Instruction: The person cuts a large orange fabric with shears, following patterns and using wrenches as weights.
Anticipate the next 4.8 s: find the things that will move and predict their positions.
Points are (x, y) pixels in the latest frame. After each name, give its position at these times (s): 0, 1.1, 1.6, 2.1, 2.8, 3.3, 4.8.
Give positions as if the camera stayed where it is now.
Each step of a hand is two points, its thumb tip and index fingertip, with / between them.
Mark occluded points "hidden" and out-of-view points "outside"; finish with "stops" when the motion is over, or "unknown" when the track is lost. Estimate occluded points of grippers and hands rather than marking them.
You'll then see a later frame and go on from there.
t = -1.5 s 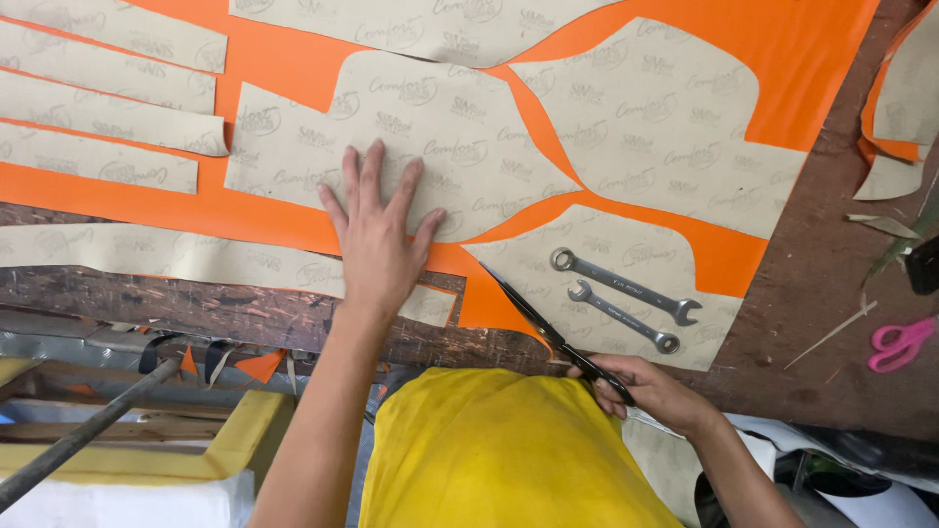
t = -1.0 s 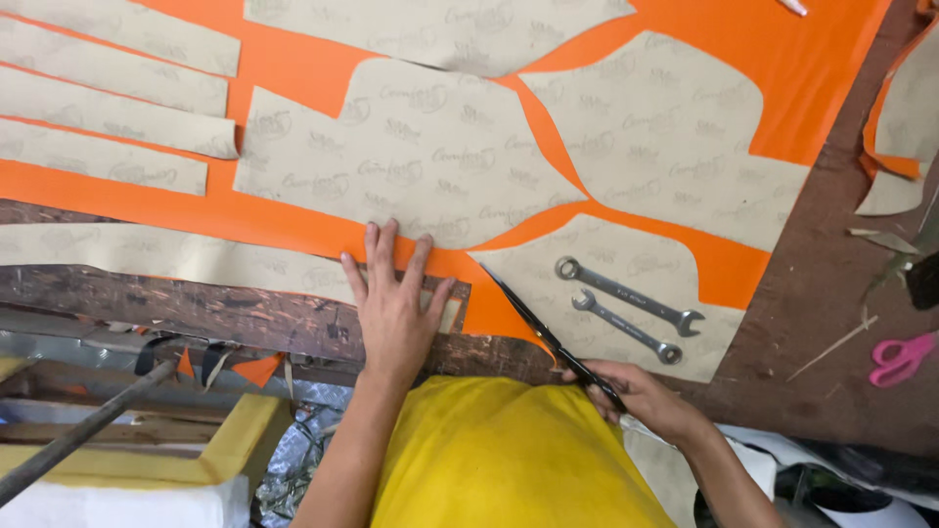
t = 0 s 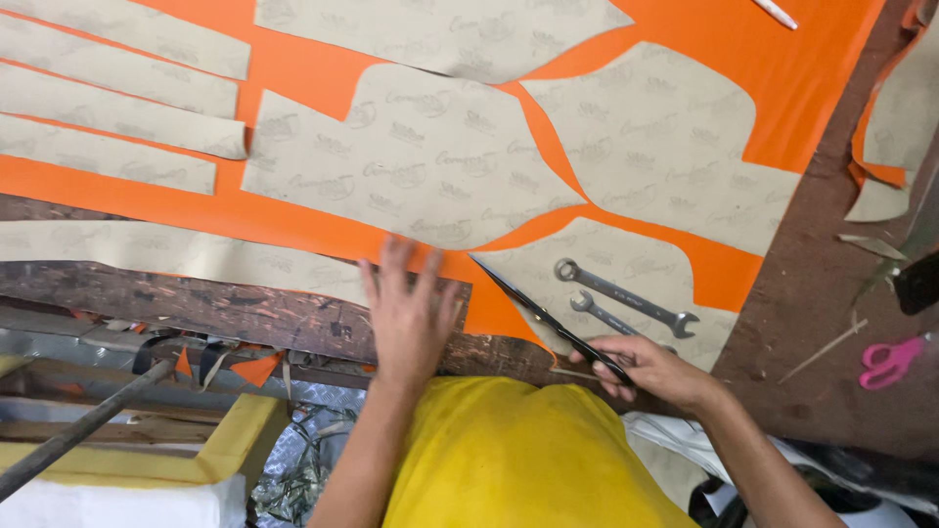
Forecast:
large black shears: (558, 327) (531, 256) (485, 244) (420, 226) (175, 185) (73, 199) (181, 152)
long orange fabric strip: (329, 235) (318, 219) (269, 204) (245, 199) (270, 245) (269, 280) (248, 228)
left hand: (457, 289)/(440, 256) (491, 324)/(492, 305) (469, 344)/(477, 330) (445, 351)/(455, 337) (447, 394)/(468, 377) (456, 377)/(479, 367) (327, 374)/(337, 355)
right hand: (595, 371)/(575, 365) (579, 282)/(563, 284) (533, 272)/(514, 274) (463, 246)/(456, 254) (216, 204)/(236, 215) (100, 212)/(144, 222) (200, 145)/(219, 150)

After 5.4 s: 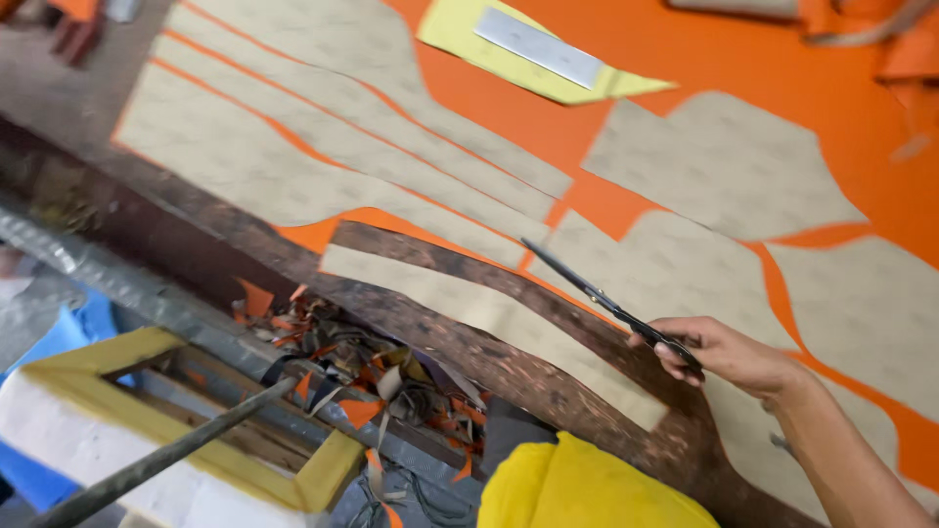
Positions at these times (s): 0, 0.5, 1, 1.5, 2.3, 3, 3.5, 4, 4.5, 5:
large black shears: (613, 308) (879, 476) outside outside outside outside outside outside outside outside
left hand: (430, 489)/(428, 474) (513, 405)/(519, 380) outside/(903, 526) outside/(872, 493) outside/(872, 495) outside/(869, 496) outside/(869, 495) outside/(874, 494) outside/(878, 496) (866, 517)/(893, 482)
right hand: (656, 357)/(635, 355) outside/(835, 520) outside outside outside outside outside outside outside outside

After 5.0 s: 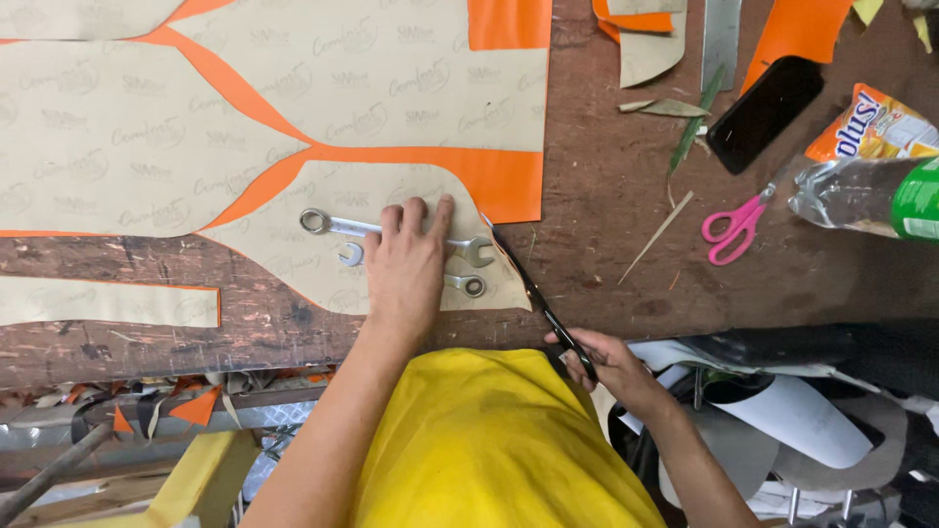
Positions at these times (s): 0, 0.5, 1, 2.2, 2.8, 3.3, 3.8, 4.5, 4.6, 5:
large black shears: (537, 299) (586, 291) (597, 250) (561, 312) (542, 315) (532, 315) (537, 315) (530, 312) (532, 313) (531, 306)
left hand: (438, 249)/(444, 199) (469, 272)/(451, 211) (494, 296)/(488, 243) (497, 295)/(467, 225) stops
right hand: (570, 362)/(548, 344) (639, 338)/(611, 328) (649, 277)/(628, 266) (597, 364)/(574, 348) (566, 375)/(552, 363) (562, 379)/(539, 357) (568, 381)/(548, 358) (552, 378)/(536, 361) (555, 381)/(538, 360) (557, 375)/(536, 352)

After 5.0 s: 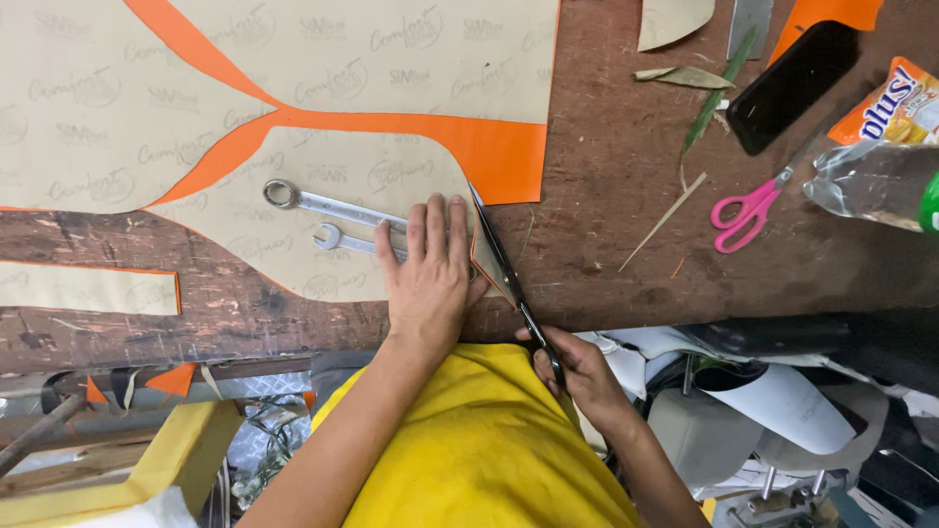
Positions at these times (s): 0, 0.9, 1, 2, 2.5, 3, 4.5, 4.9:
large black shears: (516, 289) (527, 263) (527, 261) (547, 217) (549, 187) (542, 162) (467, 126) (468, 116)
left hand: (481, 283)/(452, 201) (489, 280)/(453, 202) (475, 251)/(441, 191) (435, 214)/(404, 164) (436, 214)/(398, 156) (451, 209)/(364, 149) (420, 182)/(324, 147) (421, 179)/(324, 145)
right hand: (541, 362)/(520, 337) (563, 327)/(537, 306) (564, 322)/(538, 303) (601, 258)/(571, 248) (615, 221)/(585, 216) (612, 186)/(583, 185) (529, 140)/(511, 150) (534, 124)/(513, 136)

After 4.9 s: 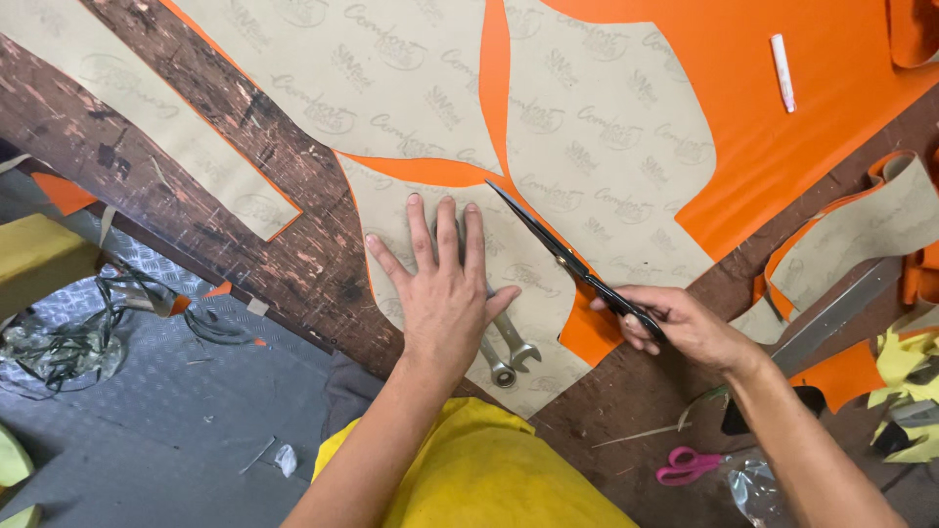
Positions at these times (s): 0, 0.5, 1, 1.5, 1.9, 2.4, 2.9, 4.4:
large black shears: (575, 264) (597, 255) (615, 192) (628, 173) (625, 170) (604, 182) (586, 194) (524, 229)
left hand: (517, 291)/(467, 207) (516, 290)/(468, 206) (521, 294)/(472, 208) (523, 294)/(473, 209) (523, 293)/(473, 208) (520, 293)/(470, 210) (400, 248)/(378, 199) (406, 250)/(361, 199)
right hand: (626, 320)/(595, 305) (664, 310)/(624, 291) (696, 217)/(666, 206) (718, 188)/(682, 174) (709, 184)/(676, 166) (698, 190)/(661, 181) (662, 220)/(634, 205) (586, 277)/(563, 257)

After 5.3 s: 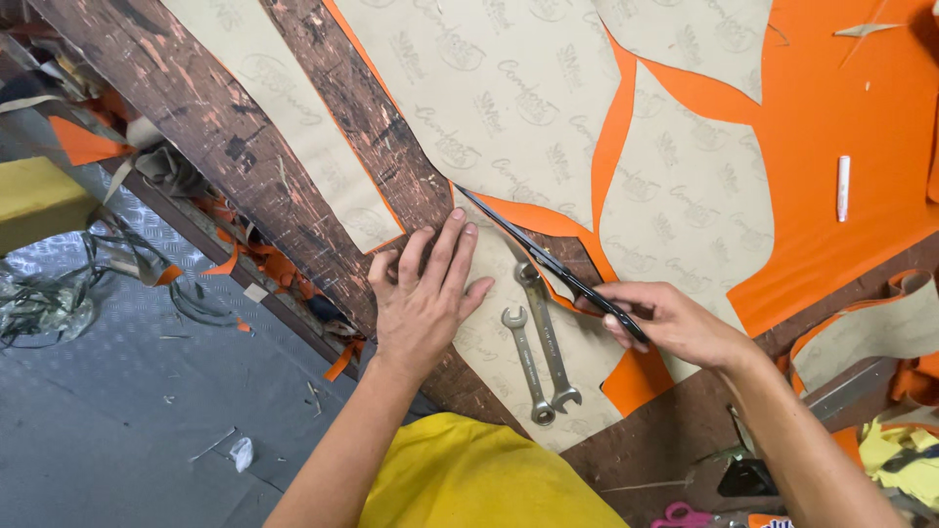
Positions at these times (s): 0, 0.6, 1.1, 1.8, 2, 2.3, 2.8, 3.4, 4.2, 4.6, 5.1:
large black shears: (556, 268) (554, 256) (696, 333) (627, 405) (640, 397) (632, 400) (630, 399) (591, 391) (614, 387) (601, 392) (598, 387)
larger silver wrench: (546, 336) (546, 336) (546, 336) (554, 336) (560, 330) (598, 331) (703, 281) (714, 272) stops
white marking stick: (844, 188) (844, 188) (844, 188) (844, 188) (844, 188) (844, 188) (844, 188) (763, 155) (705, 149) stops
left hand: (489, 278)/(465, 229) (486, 273)/(465, 225) (477, 267)/(461, 215) (533, 275)/(538, 273) (527, 266)/(537, 263) (562, 249)/(571, 253) (639, 211)/(648, 207) (742, 132)/(752, 139) (571, 219)/(606, 211) (488, 273)/(531, 250) (434, 86)/(451, 12)
right hand: (605, 326)/(582, 308) (602, 312)/(581, 291) (687, 405)/(661, 375) (586, 449)/(612, 442) (598, 441)/(622, 434) (588, 430)/(620, 427) (581, 426)/(612, 426) (540, 421)/(573, 420) (568, 411)/(591, 413) (558, 413)/(568, 415) (552, 408)/(567, 410)

